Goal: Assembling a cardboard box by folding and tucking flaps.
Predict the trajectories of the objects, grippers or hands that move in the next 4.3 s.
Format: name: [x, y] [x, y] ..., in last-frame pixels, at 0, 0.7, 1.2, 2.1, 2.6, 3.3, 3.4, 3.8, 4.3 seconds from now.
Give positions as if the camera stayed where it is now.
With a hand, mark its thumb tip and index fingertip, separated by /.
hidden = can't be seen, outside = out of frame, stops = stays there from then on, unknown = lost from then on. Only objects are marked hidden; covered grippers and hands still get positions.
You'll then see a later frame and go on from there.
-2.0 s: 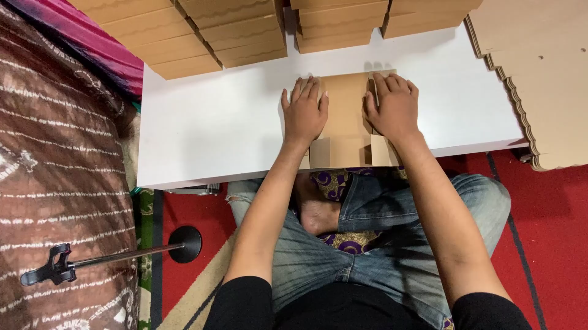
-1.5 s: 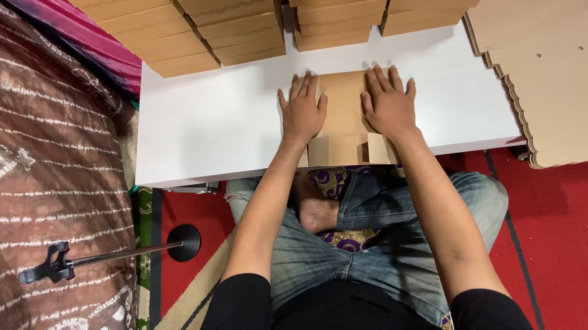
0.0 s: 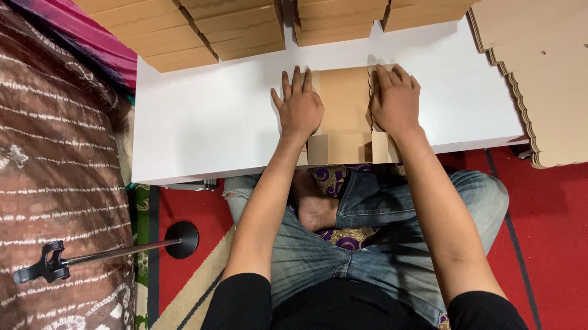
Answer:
left hand: [311, 95]/[308, 73] [312, 93]/[311, 75] [312, 93]/[310, 74] [310, 93]/[311, 85] [311, 93]/[309, 72] [305, 116]/[311, 98] [304, 122]/[311, 103] [306, 141]/[309, 125] [306, 139]/[308, 131]

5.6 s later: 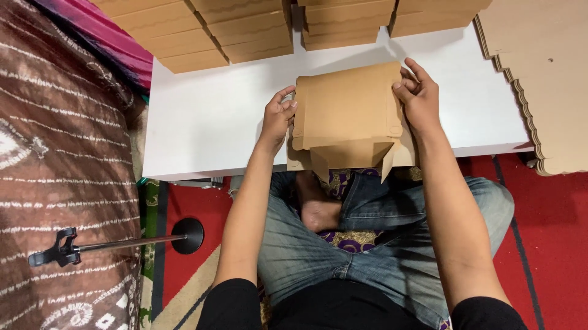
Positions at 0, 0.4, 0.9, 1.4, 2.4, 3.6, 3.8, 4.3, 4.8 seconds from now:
brown cardboard box blank: [348, 115] [345, 112] [347, 113] [346, 116] [343, 128] [344, 130] [343, 129] [344, 132] [348, 141]
left hand: [296, 102]/[294, 87] [294, 101]/[292, 86] [307, 101]/[303, 91] [307, 104]/[306, 96] [309, 111]/[304, 91] [308, 108]/[300, 88] [308, 109]/[300, 86] [308, 110]/[298, 85] [307, 107]/[307, 104]
right hand: [395, 84]/[407, 60] [392, 84]/[398, 70] [388, 86]/[393, 73] [376, 90]/[378, 77] [379, 94]/[379, 79] [380, 96]/[381, 80] [378, 94]/[388, 74] [378, 95]/[379, 78] [375, 94]/[375, 91]

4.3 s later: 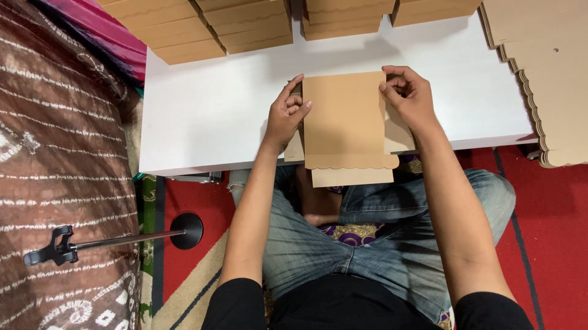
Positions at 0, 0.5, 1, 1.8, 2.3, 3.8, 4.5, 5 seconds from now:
brown cardboard box blank: [346, 126] [351, 134] [350, 135] [350, 136] [350, 139] [347, 137] [349, 134] [350, 144]
left hand: [309, 103]/[299, 77] [308, 100]/[308, 97] [308, 100]/[306, 98] [309, 102]/[304, 96] [311, 110]/[306, 98] [325, 111]/[338, 96] [352, 105]/[356, 81] [347, 101]/[333, 96]
right hand: [381, 87]/[383, 69] [378, 86]/[378, 83] [378, 85]/[378, 85] [379, 90]/[383, 81] [374, 99]/[379, 81] [373, 96]/[369, 88] [356, 103]/[366, 76] [354, 103]/[354, 86]

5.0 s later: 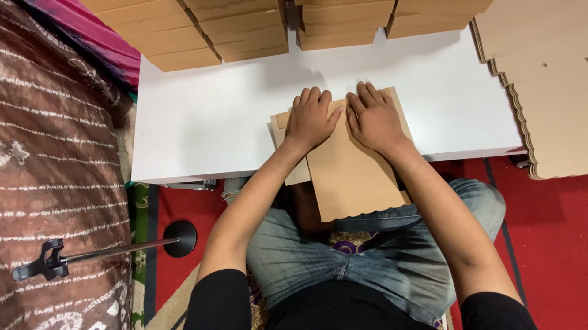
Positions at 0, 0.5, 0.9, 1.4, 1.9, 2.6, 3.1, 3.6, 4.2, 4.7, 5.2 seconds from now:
brown cardboard box blank: [345, 151] [343, 143] [340, 147] [344, 120] [339, 121] [334, 132] [337, 121] stops
left hand: [341, 110]/[327, 104] [339, 86]/[331, 90] [337, 90]/[329, 98] [336, 55]/[326, 61] [328, 73]/[316, 78] [334, 90]/[318, 87] [332, 79]/[315, 77] [325, 76]/[313, 74] [322, 77]/[312, 79] stops
right hand: [349, 111]/[349, 94] [351, 102]/[353, 82] [347, 97]/[356, 99] [343, 60]/[360, 63] [340, 106]/[336, 86] [340, 199]/[320, 155] [364, 162]/[331, 147] [372, 149]/[351, 123] [380, 162]/[363, 129] [369, 157]/[361, 131] [293, 179]/[303, 146]

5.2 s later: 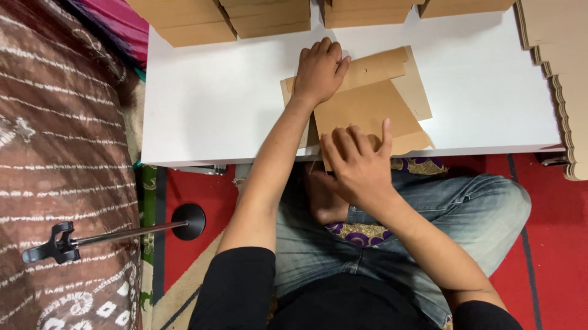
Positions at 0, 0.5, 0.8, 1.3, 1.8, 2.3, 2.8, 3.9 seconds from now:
left hand: [347, 59]/[334, 63] [346, 59]/[335, 65] [346, 59]/[335, 65] [347, 58]/[336, 64] [352, 62]/[337, 65] [357, 65]/[340, 64] [350, 63]/[339, 64] [332, 63]/[341, 59]
right hand: [315, 169]/[329, 135] [335, 149]/[328, 135] [333, 140]/[331, 134] [338, 151]/[336, 151] [341, 184]/[343, 149] [374, 108]/[381, 79] [368, 74]/[371, 48] [355, 82]/[358, 61]

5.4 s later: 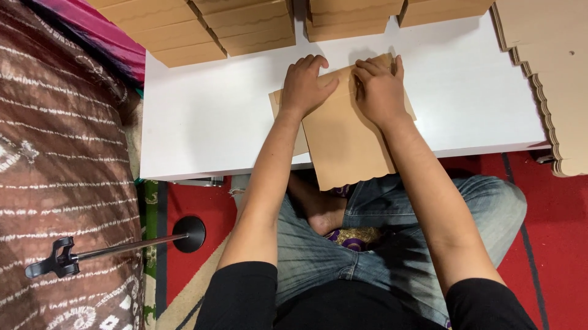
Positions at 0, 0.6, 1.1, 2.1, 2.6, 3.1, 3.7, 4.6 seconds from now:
left hand: [335, 79]/[324, 70] [345, 82]/[326, 71] [345, 82]/[326, 72] [345, 81]/[328, 71] [333, 73]/[327, 71] [320, 76]/[326, 68] [327, 70]/[325, 70] [326, 70]/[328, 68]
right hand: [358, 79]/[354, 72] [344, 103]/[355, 72] [355, 152]/[364, 119] [369, 143]/[373, 120] [352, 91]/[353, 68] [335, 90]/[326, 74] [355, 81]/[349, 64] [331, 89]/[330, 64]

